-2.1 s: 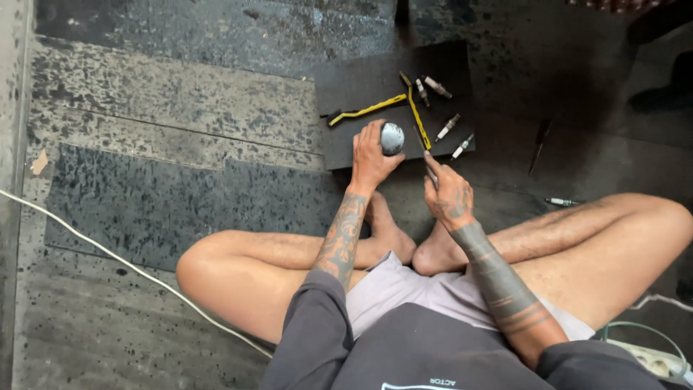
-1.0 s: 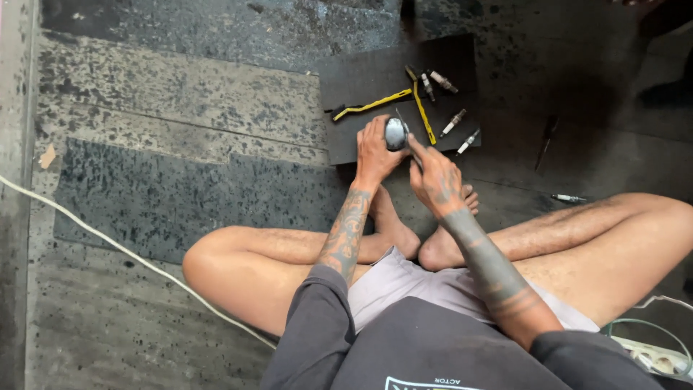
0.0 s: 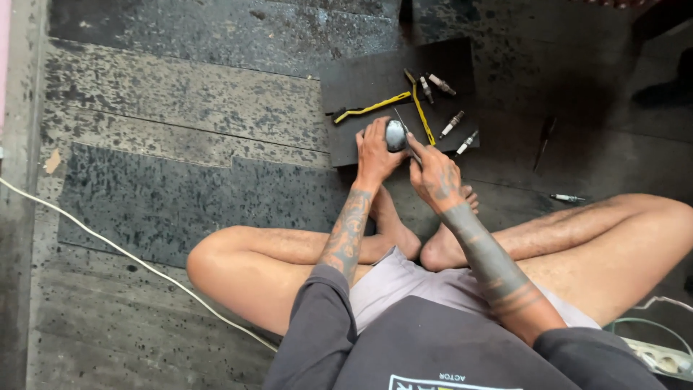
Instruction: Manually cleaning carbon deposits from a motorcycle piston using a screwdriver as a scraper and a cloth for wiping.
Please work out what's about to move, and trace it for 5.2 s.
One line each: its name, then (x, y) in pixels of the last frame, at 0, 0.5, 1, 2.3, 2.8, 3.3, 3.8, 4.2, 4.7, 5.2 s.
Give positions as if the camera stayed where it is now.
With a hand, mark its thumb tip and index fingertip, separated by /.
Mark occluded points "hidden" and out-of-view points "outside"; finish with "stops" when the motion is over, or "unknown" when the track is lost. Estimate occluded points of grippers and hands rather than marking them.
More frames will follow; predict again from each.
silver-handled scraper blade: (408, 136) (414, 148) (410, 137) (414, 145) (408, 130) (439, 156) (421, 155) (417, 145) (421, 152) (453, 146)
right hand: (414, 162)/(407, 138) (420, 172)/(412, 146) (415, 163)/(408, 137) (419, 168)/(413, 142) (413, 153)/(407, 131) (438, 176)/(443, 146) (422, 176)/(419, 151) (421, 166)/(415, 141) (422, 169)/(417, 149) (446, 159)/(456, 130)

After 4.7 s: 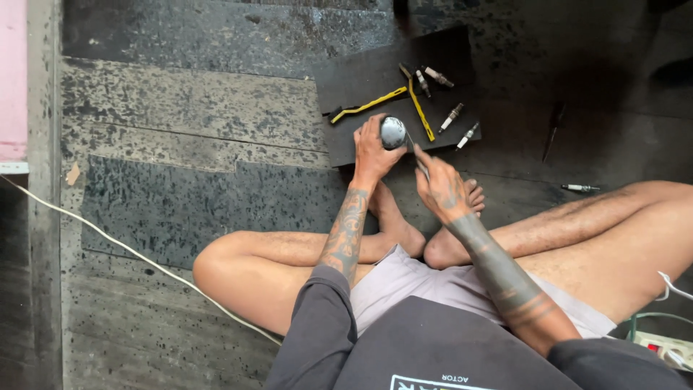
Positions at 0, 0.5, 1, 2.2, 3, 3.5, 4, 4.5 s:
silver-handled scraper blade: (417, 154) (448, 146) (498, 156) (504, 160) stops
yellow wire brush: (418, 106) (418, 106) (418, 106) (413, 141) (401, 132) (389, 122) (407, 133) (416, 130)
right hand: (420, 171)/(414, 151) (442, 159)/(450, 130) (495, 165)/(516, 150) (430, 163)/(418, 142) (418, 155)/(403, 131) (412, 151)/(395, 125) (424, 153)/(410, 131) (439, 141)/(426, 128)

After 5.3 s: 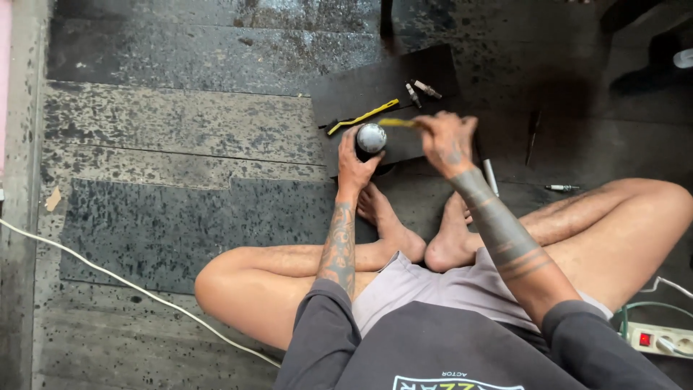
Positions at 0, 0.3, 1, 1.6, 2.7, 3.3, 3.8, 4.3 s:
yellow wire brush: (403, 124) (395, 113) (397, 121) (390, 123) (389, 121) (384, 119) (383, 124) (379, 134)
right hand: (422, 131)/(416, 123) (411, 122)/(406, 117) (404, 120)/(408, 117) (395, 117)/(405, 116) (392, 115)/(403, 115) (387, 115)/(396, 115) (386, 118)/(395, 115) (383, 129)/(394, 128)

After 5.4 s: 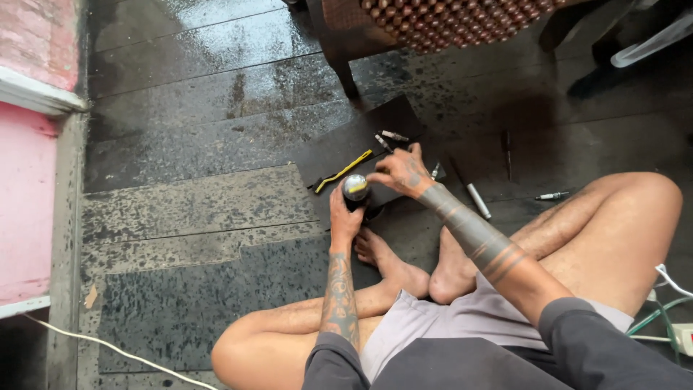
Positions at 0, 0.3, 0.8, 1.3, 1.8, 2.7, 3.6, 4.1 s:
yellow wire brush: (366, 183) (373, 172) (368, 178) (364, 176) (365, 172) (360, 174) (363, 174) (350, 174)
right hand: (368, 179)/(382, 176) (375, 167)/(388, 166) (370, 173)/(383, 167) (363, 171)/(377, 168) (366, 166)/(381, 162) (360, 168)/(376, 167) (363, 168)/(379, 165) (352, 166)/(368, 162)

